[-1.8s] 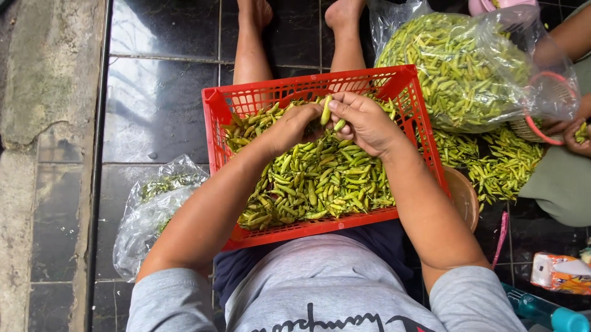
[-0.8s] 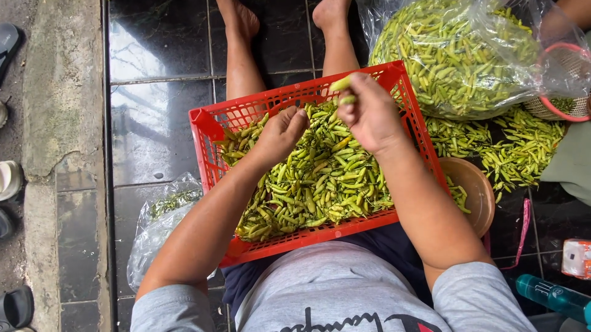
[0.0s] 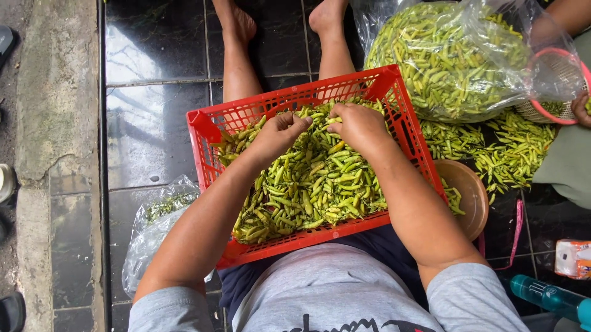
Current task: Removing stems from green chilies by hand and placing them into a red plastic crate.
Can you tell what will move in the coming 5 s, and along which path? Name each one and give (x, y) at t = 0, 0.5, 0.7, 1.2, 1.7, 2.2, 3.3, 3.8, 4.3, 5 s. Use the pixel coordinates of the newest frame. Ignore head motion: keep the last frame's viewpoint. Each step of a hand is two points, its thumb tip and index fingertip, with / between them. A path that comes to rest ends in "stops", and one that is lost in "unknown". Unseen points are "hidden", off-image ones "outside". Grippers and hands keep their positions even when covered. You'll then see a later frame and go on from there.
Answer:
handful of green chilies: (336, 120) (327, 128) (326, 127) (334, 121) (335, 116) (331, 118) (359, 110) (336, 126) (330, 116) (343, 106)
left hand: (306, 122)/(306, 131) (313, 130)/(311, 132) (312, 131)/(311, 131) (292, 107)/(297, 107) (304, 116)/(302, 130) (302, 114)/(302, 120) (290, 115)/(297, 113) (290, 122)/(302, 122) (315, 131)/(319, 134) (298, 122)/(303, 129)
right hand: (332, 129)/(334, 118) (322, 133)/(324, 125) (319, 133)/(322, 126) (318, 128)/(320, 122) (321, 120)/(321, 117) (314, 113)/(316, 111) (358, 81)/(346, 91) (329, 134)/(329, 131) (323, 108)/(321, 112) (339, 92)/(338, 97)

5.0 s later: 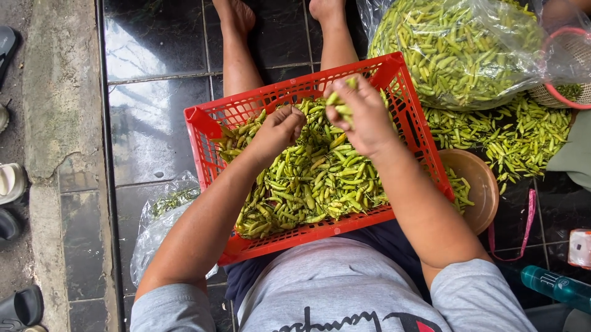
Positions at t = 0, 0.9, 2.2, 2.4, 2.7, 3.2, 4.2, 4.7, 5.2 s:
handful of green chilies: (343, 100) (344, 118) (341, 106) (374, 100) (480, 146) hidden hidden hidden hidden
left hand: (298, 117)/(303, 125) (314, 120)/(309, 131) (325, 116)/(327, 123) (312, 109)/(316, 112) (283, 82)/(291, 89) (271, 86)/(271, 102) (288, 96)/(288, 114) (291, 92)/(290, 116) (282, 101)/(293, 105)
right hand: (337, 86)/(337, 90) (333, 122)/(329, 121) (331, 92)/(332, 98) (367, 83)/(368, 87) (462, 144)/(464, 139) (481, 132)/(484, 121) unknown

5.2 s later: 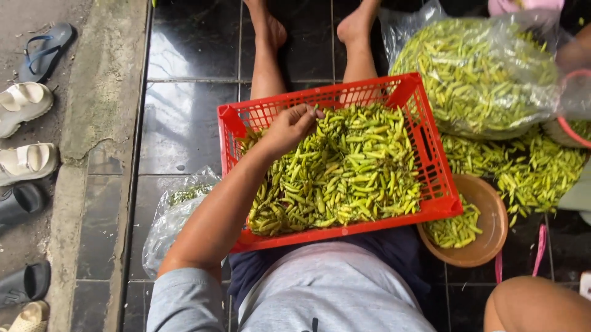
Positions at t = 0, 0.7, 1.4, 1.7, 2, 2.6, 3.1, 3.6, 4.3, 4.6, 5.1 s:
handful of green chilies: hidden hidden hidden (323, 147) (330, 130) (330, 142) (325, 139) (332, 140) (335, 126) (329, 137) (325, 138)
left hand: (313, 115)/(322, 120) (327, 133)/(322, 140) (330, 129)/(329, 133) (323, 121)/(322, 125) (325, 127)/(323, 127) (322, 125)/(327, 126) (317, 117)/(319, 122) (322, 122)/(321, 132) (325, 126)/(326, 132) (312, 114)/(317, 123) (314, 117)/(317, 128)

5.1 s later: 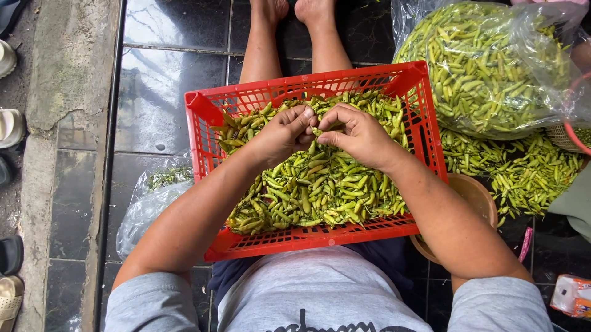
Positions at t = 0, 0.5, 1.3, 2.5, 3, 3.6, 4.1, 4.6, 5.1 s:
handful of green chilies: (321, 134) (343, 122) (359, 126) hidden (361, 117) (350, 134) (359, 112) (359, 116) (348, 127)
left hand: (311, 108)/(313, 121) (291, 108)/(298, 110) (318, 123)/(317, 136) (311, 121)/(313, 130) (332, 136)/(325, 146) (332, 144)/(326, 150) (332, 174)/(328, 162) (327, 126)/(322, 126) (322, 119)/(320, 124)
right hand: (319, 140)/(321, 132) (340, 118)/(337, 110) (335, 125)/(336, 122) (346, 145)/(348, 132) (347, 122)/(349, 124) (340, 113)/(339, 123) (337, 121)/(345, 114) (337, 119)/(342, 121) (327, 136)/(327, 132)

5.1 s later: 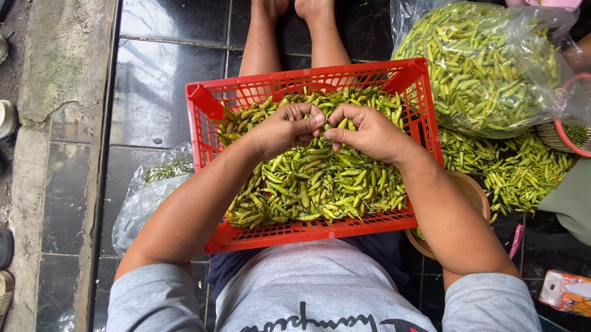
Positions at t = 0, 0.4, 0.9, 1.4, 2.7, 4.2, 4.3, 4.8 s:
handful of green chilies: (347, 124) (358, 127) (358, 127) hidden (356, 114) (350, 119) (350, 119) (354, 129)
left hand: (322, 116)/(320, 122) (302, 130)/(300, 135) (316, 170)/(300, 163) (317, 155)/(315, 153) (295, 104)/(302, 107) (331, 143)/(329, 144) (331, 139)/(330, 138) (328, 133)/(334, 141)
right hand: (326, 134)/(327, 130) (348, 113)/(335, 106) (349, 102)/(348, 105) (334, 135)/(330, 132) (344, 124)/(340, 120) (333, 124)/(341, 123) (332, 122)/(341, 123) (342, 104)/(344, 120)

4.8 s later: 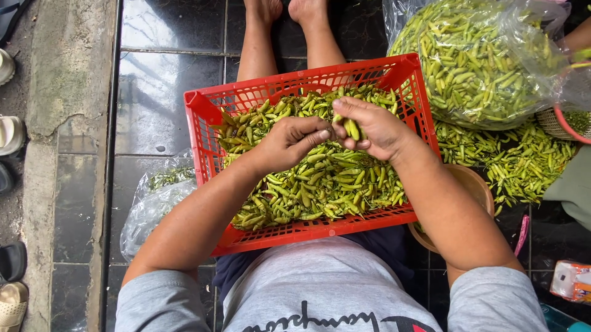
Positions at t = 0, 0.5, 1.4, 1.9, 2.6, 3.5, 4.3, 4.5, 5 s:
handful of green chilies: (350, 125) (350, 121) (351, 113) (347, 122) (336, 127) (360, 110) (520, 177) (494, 200) hidden
left hand: (323, 131)/(330, 138) (306, 123)/(307, 138) (316, 121)/(307, 140) (320, 130)/(323, 143) (336, 153)/(328, 144) (319, 121)/(313, 132) (316, 117)/(313, 123) (321, 115)/(316, 124) (323, 120)/(314, 128)
right hand: (337, 101)/(339, 117) (314, 157)/(322, 158) (335, 120)/(339, 123) (337, 110)/(340, 120) (331, 110)/(334, 122) (351, 98)/(345, 93) (510, 167)/(504, 163) (489, 194)/(489, 189) (426, 135)/(427, 127)

